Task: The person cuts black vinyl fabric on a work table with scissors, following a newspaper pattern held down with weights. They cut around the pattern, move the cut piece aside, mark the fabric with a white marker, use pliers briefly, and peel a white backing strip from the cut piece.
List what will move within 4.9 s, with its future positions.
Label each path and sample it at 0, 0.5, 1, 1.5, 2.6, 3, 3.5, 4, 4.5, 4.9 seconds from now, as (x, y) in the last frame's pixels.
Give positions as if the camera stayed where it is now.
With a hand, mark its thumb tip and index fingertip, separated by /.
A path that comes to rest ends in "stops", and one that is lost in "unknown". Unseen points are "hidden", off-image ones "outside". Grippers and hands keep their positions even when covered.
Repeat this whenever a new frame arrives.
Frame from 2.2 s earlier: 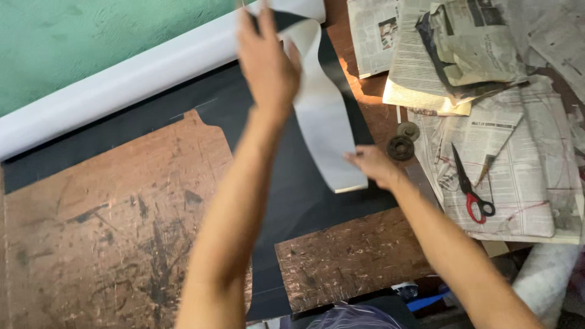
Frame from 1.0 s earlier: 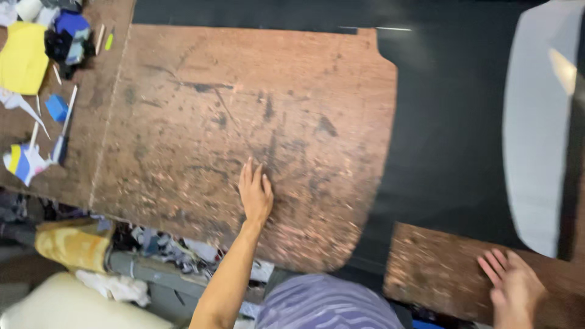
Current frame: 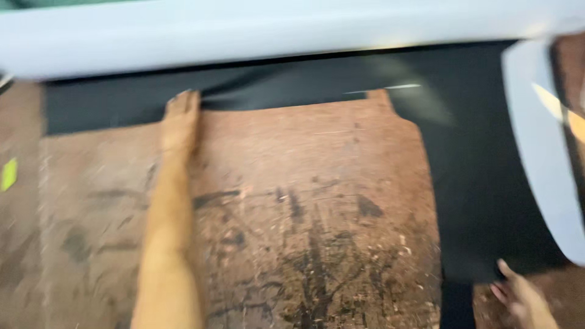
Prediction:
black vinyl sheet with white-backed roll: (457, 128) (465, 132) (473, 167) (471, 200) (465, 180) (451, 152) (466, 177) stops
long white pattern piece: (544, 146) (544, 146) (544, 146) (544, 146) (544, 146) (544, 146) (544, 146) (533, 203) (548, 200) (561, 217)
left hand: (194, 104)/(200, 74) (199, 100)/(197, 81) (202, 121)/(202, 102) (215, 159)/(218, 138) (405, 104)/(429, 53) (397, 168)/(391, 140) (352, 258)/(351, 235) (540, 266)/(536, 233) (581, 262)/(578, 209) (583, 270)/(579, 214)
right hand: (496, 255)/(504, 272) (497, 265)/(494, 279) (495, 302)/(489, 317) outside (517, 317)/(544, 305) (514, 318)/(541, 306) outside/(536, 315) outside outside outside

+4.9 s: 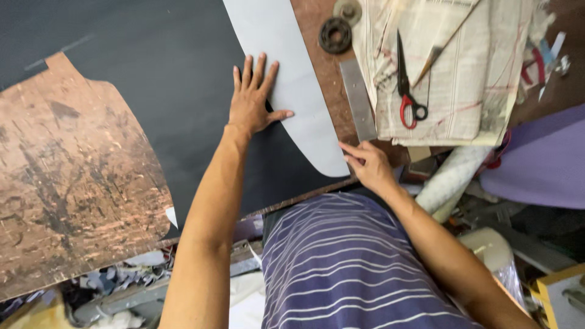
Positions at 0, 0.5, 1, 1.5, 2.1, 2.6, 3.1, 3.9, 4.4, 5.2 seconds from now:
long white pattern piece: (288, 64) (285, 72) (285, 75) (286, 77) (281, 77) (287, 78) (284, 58) stops
flat rectangular metal plate: (357, 101) (357, 101) (357, 101) (357, 101) (357, 101) (357, 101) (357, 101) (356, 91) (350, 103) (323, 127)
left hand: (298, 117)/(277, 55) (296, 122)/(277, 60) (296, 125)/(277, 63) (297, 127)/(277, 65) (317, 163)/(293, 123) (327, 173)/(296, 129) (326, 172)/(295, 127) (324, 166)/(298, 124) (325, 165)/(298, 123) (285, 109)/(270, 89)
right hand: (345, 159)/(340, 143) (343, 165)/(339, 148) (342, 166)/(339, 150) (343, 169)/(339, 152) (341, 169)/(339, 151) (341, 169)/(339, 152) (340, 168)/(339, 152) (353, 125)/(374, 100) (345, 136)/(360, 119) (333, 68)/(357, 37)

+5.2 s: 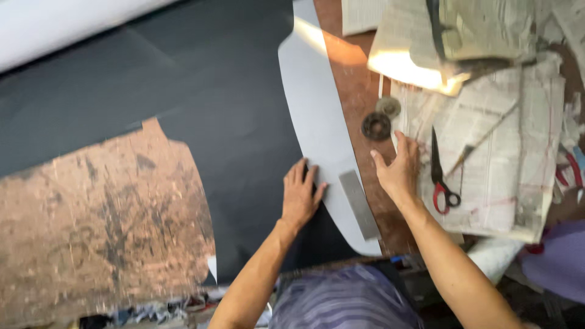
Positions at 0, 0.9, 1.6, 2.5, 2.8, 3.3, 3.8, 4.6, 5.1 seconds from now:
dark ring bearing weight: (376, 126) (337, 124) (326, 122) (330, 123) (330, 123) (330, 123) hidden hidden hidden
round brass disc weight: (388, 107) (388, 107) (388, 107) (304, 27) (307, 29) hidden hidden hidden hidden
red and black scissors: (439, 178) (439, 178) (439, 178) hidden hidden (444, 179) (440, 172) (452, 262) (428, 251)
left hand: (326, 184)/(315, 165) (301, 108)/(294, 86) (300, 109)/(293, 87) (301, 107)/(295, 84) (302, 108)/(295, 87) (321, 191)/(319, 172) (364, 265)/(365, 247) (374, 248)/(368, 243) (376, 247)/(374, 244)
right hand: (373, 154)/(397, 132) (329, 137)/(345, 107) (324, 133)/(337, 105) (307, 29)/(304, 15) (356, 90)/(356, 79) (445, 201)/(454, 189) (449, 189)/(451, 179) (478, 287)/(461, 273) (463, 275)/(454, 262)

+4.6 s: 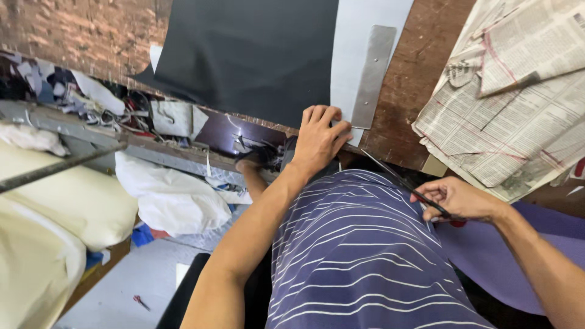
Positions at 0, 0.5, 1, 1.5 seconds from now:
red and black scissors: (411, 189) (394, 170) (395, 172) (400, 173)
right hand: (419, 219)/(409, 203) (412, 204)/(410, 191) (408, 204)/(409, 189) (411, 202)/(410, 185)

